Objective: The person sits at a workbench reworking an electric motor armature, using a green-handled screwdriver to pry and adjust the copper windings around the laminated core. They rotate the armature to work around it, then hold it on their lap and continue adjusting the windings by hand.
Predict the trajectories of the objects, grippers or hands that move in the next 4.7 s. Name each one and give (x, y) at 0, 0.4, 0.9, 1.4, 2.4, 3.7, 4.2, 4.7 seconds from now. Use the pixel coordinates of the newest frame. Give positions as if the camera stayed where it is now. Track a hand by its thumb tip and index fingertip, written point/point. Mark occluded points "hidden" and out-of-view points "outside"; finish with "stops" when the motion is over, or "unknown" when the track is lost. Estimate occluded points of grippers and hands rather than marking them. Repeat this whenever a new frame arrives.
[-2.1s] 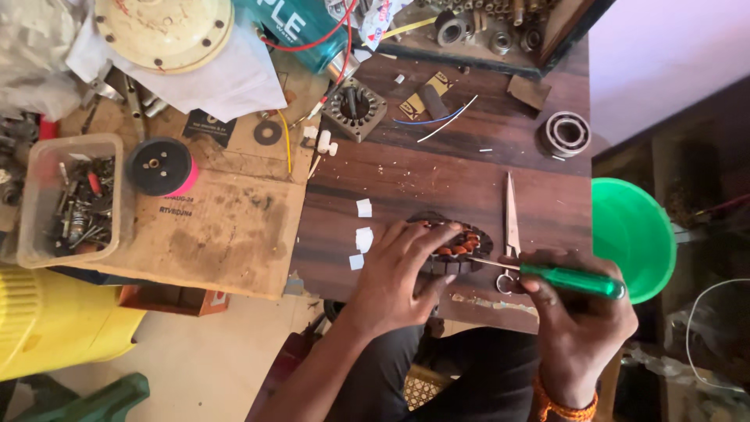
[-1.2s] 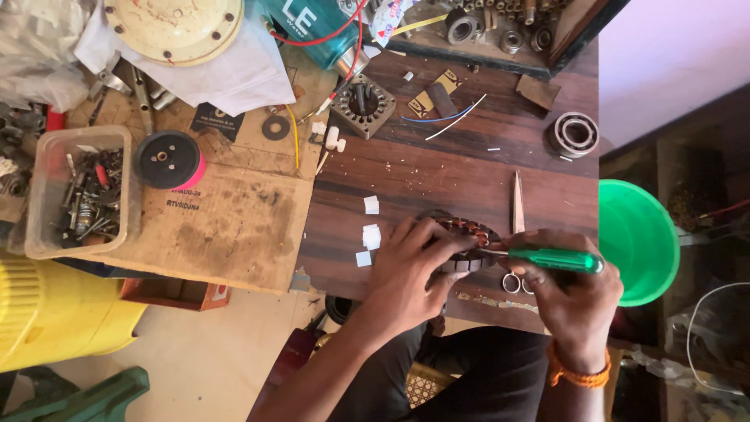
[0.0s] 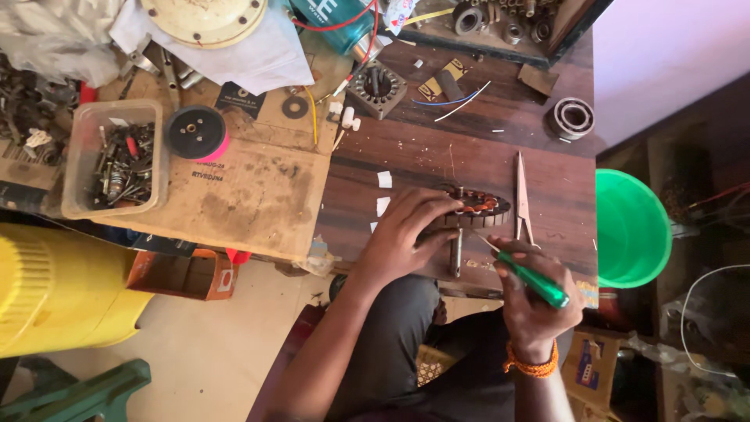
green-handled screwdriver: (524, 273) (501, 273) (524, 264) (569, 247) (526, 221) (556, 271) (512, 262) (493, 280)
left hand: (452, 235)/(458, 200) (458, 230)/(471, 201) (472, 240)/(474, 194) (470, 249)/(474, 208) (479, 248)/(483, 206) (448, 242)/(465, 203) (449, 239)/(464, 210) (447, 237)/(473, 205)
right hand: (499, 260)/(519, 253) (478, 254)/(495, 248) (504, 250)/(518, 244) (538, 245)/(554, 224) (505, 227)/(507, 200) (545, 268)/(550, 261) (484, 254)/(498, 240) (481, 265)/(495, 252)

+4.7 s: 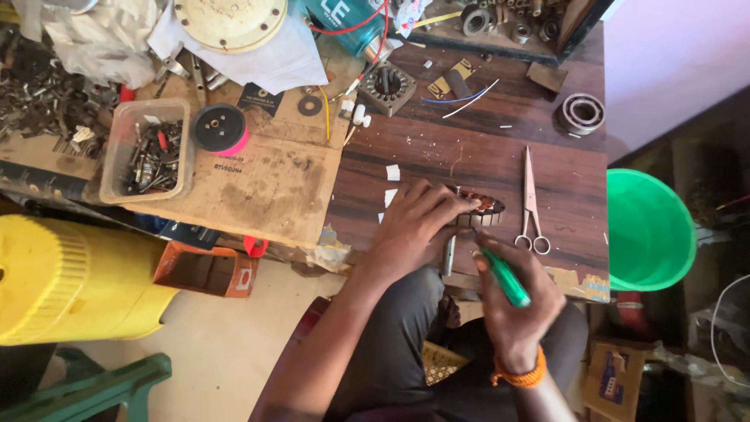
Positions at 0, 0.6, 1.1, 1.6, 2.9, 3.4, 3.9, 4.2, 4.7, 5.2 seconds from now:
green-handled screwdriver: (499, 271) (565, 244) (578, 256) (554, 256) (549, 278) (539, 258) (512, 273) (575, 286) (570, 241) (543, 250)
copper-wound motor armature: (468, 207) (471, 214) (471, 217) (472, 217) (481, 209) (484, 211) (484, 210) (481, 209) (482, 215) (485, 215)
left hand: (455, 230)/(479, 198) (462, 253)/(480, 205) (464, 258)/(480, 214) (457, 253)/(483, 218) (470, 244)/(482, 205) (487, 240)/(484, 206) (487, 238)/(485, 206) (489, 249)/(480, 199) (482, 253)/(477, 201) (489, 250)/(475, 194)
right hand: (488, 256)/(501, 242) (539, 244)/(551, 227) (545, 251)/(557, 241) (522, 254)/(535, 231) (518, 259)/(532, 246) (510, 252)/(516, 236) (496, 259)/(503, 244) (533, 262)/(546, 244) (536, 240)/(543, 216) (513, 243)/(520, 221)

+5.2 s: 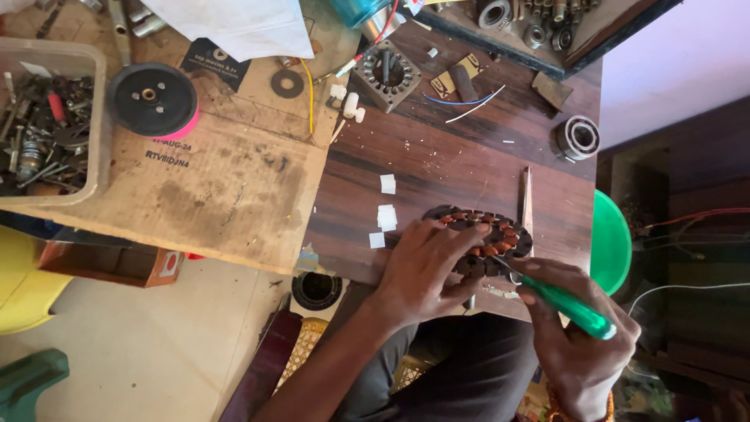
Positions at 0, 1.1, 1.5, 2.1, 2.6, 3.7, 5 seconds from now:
green-handled screwdriver: (554, 298) (599, 275) (707, 331) (557, 308) (534, 299) (527, 285) (526, 298)
copper-wound motor armature: (483, 241) (483, 233) (481, 225) (468, 239) (466, 236) (468, 233) (478, 241)
left hand: (478, 275)/(481, 222) (455, 264)/(477, 208) (452, 239)/(477, 217) (456, 262)/(487, 227) (453, 258)/(479, 230) (445, 256)/(475, 228) (459, 261)/(495, 231)
right hand: (519, 284)/(532, 263) (577, 270)/(578, 259) (694, 346)/(689, 319) (544, 300)/(540, 291) (509, 284)/(519, 269) (502, 276)/(511, 268) (500, 284)/(514, 269)

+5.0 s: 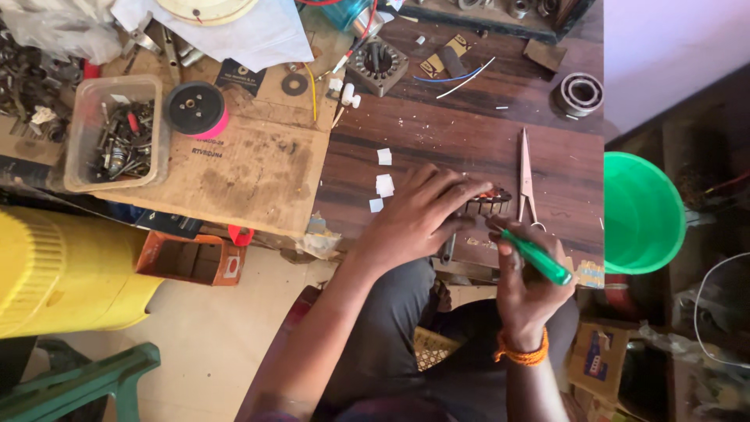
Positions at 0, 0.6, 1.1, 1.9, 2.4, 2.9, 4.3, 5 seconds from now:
green-handled screwdriver: (529, 251) (530, 250) (542, 247) (520, 248) (613, 214) (560, 236) (563, 219) (557, 274)
left hand: (461, 222)/(484, 185) (458, 226)/(481, 192) (441, 209)/(464, 181) (452, 216)/(475, 180) (477, 227)/(470, 169) (472, 242)/(472, 186) (474, 235)/(485, 193) (467, 230)/(473, 194)
right hand: (501, 240)/(515, 225) (503, 237)/(519, 228) (516, 237)/(527, 225) (503, 235)/(507, 226) (578, 219)/(586, 209) (533, 235)/(542, 212) (534, 219)/(540, 206) (528, 262)/(543, 248)

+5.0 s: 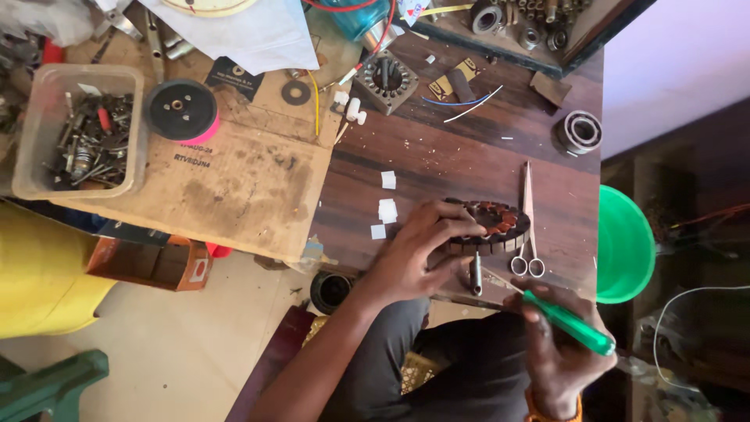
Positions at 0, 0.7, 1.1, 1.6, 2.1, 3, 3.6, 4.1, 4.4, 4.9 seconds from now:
green-handled screwdriver: (557, 315) (493, 311) (534, 291) (680, 316) (698, 339) (566, 294) (557, 299) (539, 268) (521, 277) (607, 277)
copper-wound motor armature: (484, 227) (486, 226) (488, 226) (484, 224) (491, 230) (465, 242) (466, 244) (466, 239) stops
left hand: (468, 262)/(479, 228) (472, 257)/(485, 221) (472, 258)/(490, 220) (466, 253)/(479, 200) (470, 239)/(493, 218) (443, 268)/(462, 240) (441, 270)/(464, 244) (445, 263)/(461, 238) (452, 264)/(464, 235) (438, 255)/(462, 221)
right hand: (529, 302)/(543, 287) (481, 285)/(496, 273) (508, 270)/(524, 261) (672, 320)/(669, 304) (707, 365)/(679, 341) (543, 286)/(551, 276) (527, 291)/(542, 273) (512, 267)/(523, 250) (500, 268)/(510, 249) (586, 273)/(579, 263)

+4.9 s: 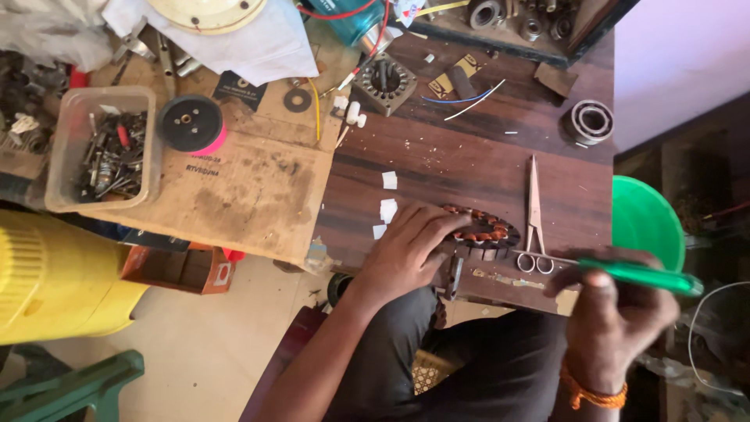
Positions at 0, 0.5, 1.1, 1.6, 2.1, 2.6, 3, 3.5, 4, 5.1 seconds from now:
green-handled screwdriver: (615, 271) (572, 303) (526, 305) (552, 308) (517, 285) (572, 332) (575, 286) (552, 275) (567, 257) (559, 299)
left hand: (443, 253)/(463, 218) (453, 241)/(477, 218) (456, 251)/(482, 223) (456, 256)/(468, 221) (452, 247)/(468, 218) (468, 261)/(481, 229) (469, 273)/(481, 238) (473, 269)/(493, 241) (466, 265)/(483, 231) (474, 256)/(478, 229)
right hand: (591, 267)/(586, 257) (550, 288)/(558, 271) (508, 283)/(518, 274) (531, 300)/(543, 284) (499, 272)/(507, 259) (538, 302)/(552, 285) (541, 279)/(557, 263) (525, 264)/(533, 248) (541, 257)/(549, 249) (535, 285)/(552, 270)

